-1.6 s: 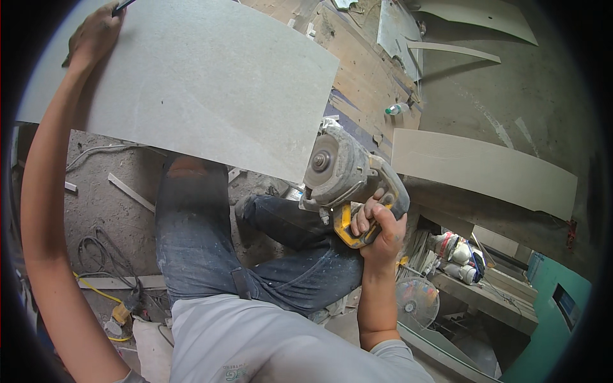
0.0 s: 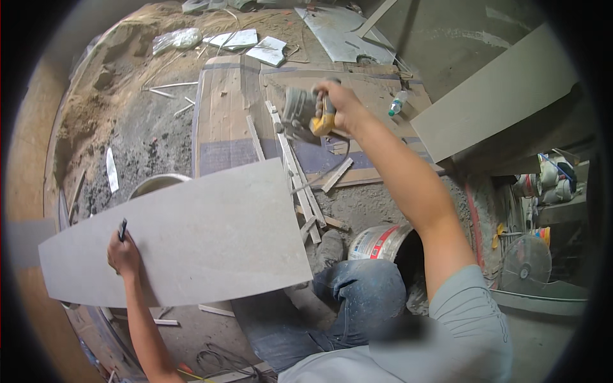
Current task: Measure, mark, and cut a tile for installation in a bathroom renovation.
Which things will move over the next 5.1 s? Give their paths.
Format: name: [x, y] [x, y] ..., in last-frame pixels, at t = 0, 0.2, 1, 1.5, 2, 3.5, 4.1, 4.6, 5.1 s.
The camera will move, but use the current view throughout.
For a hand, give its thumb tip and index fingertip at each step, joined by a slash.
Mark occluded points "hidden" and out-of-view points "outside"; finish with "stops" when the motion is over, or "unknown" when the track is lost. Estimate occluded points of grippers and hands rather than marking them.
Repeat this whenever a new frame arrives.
handheld tile saw with yellow handle: [307, 113] [297, 146] hidden hidden hidden [333, 177] stops
black marker pen: [123, 231] [118, 238] [134, 246] [252, 339] [271, 352] stops
yellow and black angle grinder: outside outside outside outside outside [385, 266] [357, 239] [361, 236] [373, 223]
left hand: [124, 229]/[123, 234] [119, 235]/[120, 241] [133, 256]/[134, 254] [250, 349]/[251, 348] outside [359, 323]/[356, 309] [350, 288]/[347, 279] [345, 280]/[341, 272] [332, 323]/[329, 315]
right hand: [315, 90]/[317, 93] [311, 120]/[312, 122] [317, 161]/[310, 164] [280, 213]/[278, 208] [271, 228]/[271, 226] [408, 263]/[379, 242] [360, 232]/[348, 227] [372, 214]/[356, 210] [383, 213]/[368, 204]

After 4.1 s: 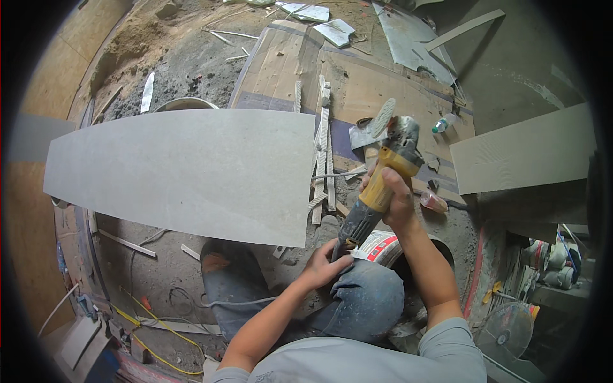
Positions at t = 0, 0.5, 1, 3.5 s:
yellow and black angle grinder: [379, 190] [387, 192] [401, 183] [404, 103]
left hand: [350, 255]/[349, 244] [348, 243]/[346, 234] [313, 285]/[314, 275] [253, 360]/[261, 364]
right hand: [387, 171]/[374, 166] [403, 170]/[386, 164] [417, 163]/[403, 154] [400, 65]/[402, 38]

